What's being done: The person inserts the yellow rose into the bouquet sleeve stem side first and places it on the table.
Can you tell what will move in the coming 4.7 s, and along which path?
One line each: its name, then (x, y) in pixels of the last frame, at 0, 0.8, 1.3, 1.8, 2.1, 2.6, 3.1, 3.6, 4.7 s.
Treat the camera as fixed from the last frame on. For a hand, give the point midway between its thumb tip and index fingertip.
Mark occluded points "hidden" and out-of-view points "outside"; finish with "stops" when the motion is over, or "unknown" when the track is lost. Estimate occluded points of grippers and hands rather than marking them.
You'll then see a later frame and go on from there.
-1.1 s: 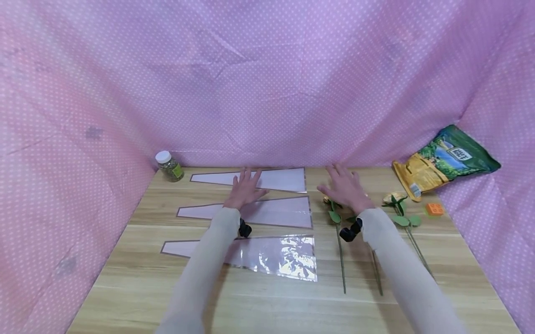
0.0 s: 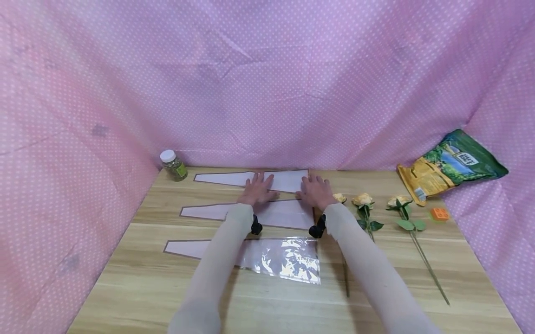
left hand: (274, 184) (279, 188) (279, 188) (277, 189) (278, 188) (285, 184) (292, 181) (289, 186) (293, 188)
right hand: (299, 186) (298, 183) (301, 176) (306, 171) (313, 169) (312, 165) (306, 164) (302, 170) (297, 176)

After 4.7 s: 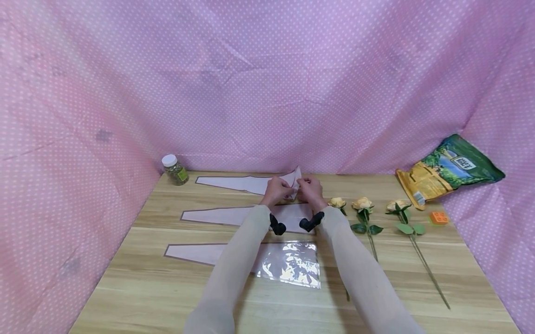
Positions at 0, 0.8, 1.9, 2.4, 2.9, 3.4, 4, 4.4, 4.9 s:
yellow rose: (338, 204) (338, 204) (338, 204) (338, 204) (338, 204) (338, 204) (338, 204) (338, 204) (341, 239)
right hand: (297, 180) (300, 186) (303, 183) (317, 171) (338, 175) (347, 197) (348, 227) (346, 247) (342, 251)

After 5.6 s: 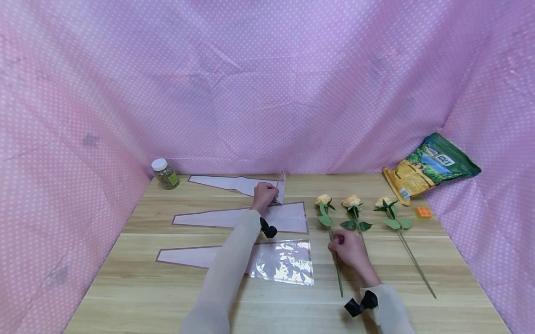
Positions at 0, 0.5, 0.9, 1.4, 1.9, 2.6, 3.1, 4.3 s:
yellow rose: (331, 235) (337, 220) (340, 205) (340, 190) (342, 172) (329, 162) (321, 159) (315, 170)
right hand: (331, 244) (337, 227) (337, 212) (336, 194) (333, 177) (320, 165) (312, 162) (309, 171)

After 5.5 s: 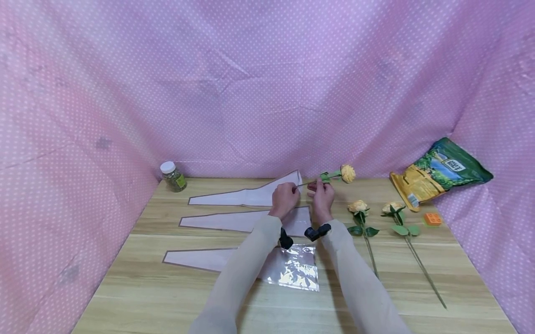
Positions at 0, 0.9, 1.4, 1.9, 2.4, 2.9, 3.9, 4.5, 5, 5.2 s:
yellow rose: (315, 182) (307, 186) (310, 187) (311, 186) (311, 186) (307, 185) (303, 186) stops

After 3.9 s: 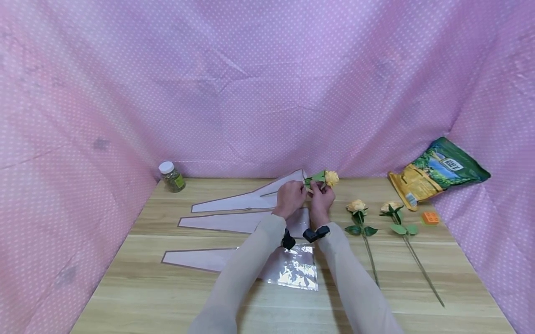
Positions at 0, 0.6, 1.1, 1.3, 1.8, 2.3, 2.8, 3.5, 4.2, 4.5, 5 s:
right hand: (313, 182) (313, 181) (312, 180) (310, 181) (314, 182) (317, 181) (317, 182) (317, 181) (335, 181) stops

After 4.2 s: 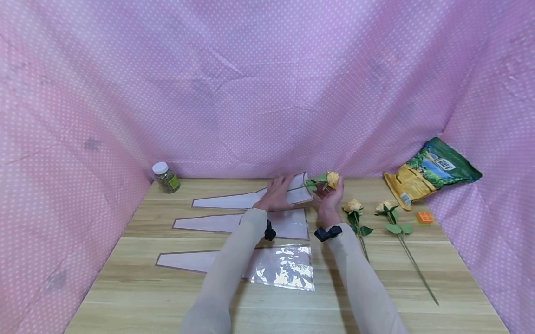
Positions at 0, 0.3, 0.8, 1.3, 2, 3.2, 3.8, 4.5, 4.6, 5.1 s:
yellow rose: (302, 186) (299, 187) (295, 188) (296, 194) (292, 192) (285, 193) (274, 194) (264, 195) stops
right hand: (331, 181) (329, 179) (330, 179) (329, 178) (324, 184) (314, 188) (311, 184) (309, 179) (309, 180) (316, 183)

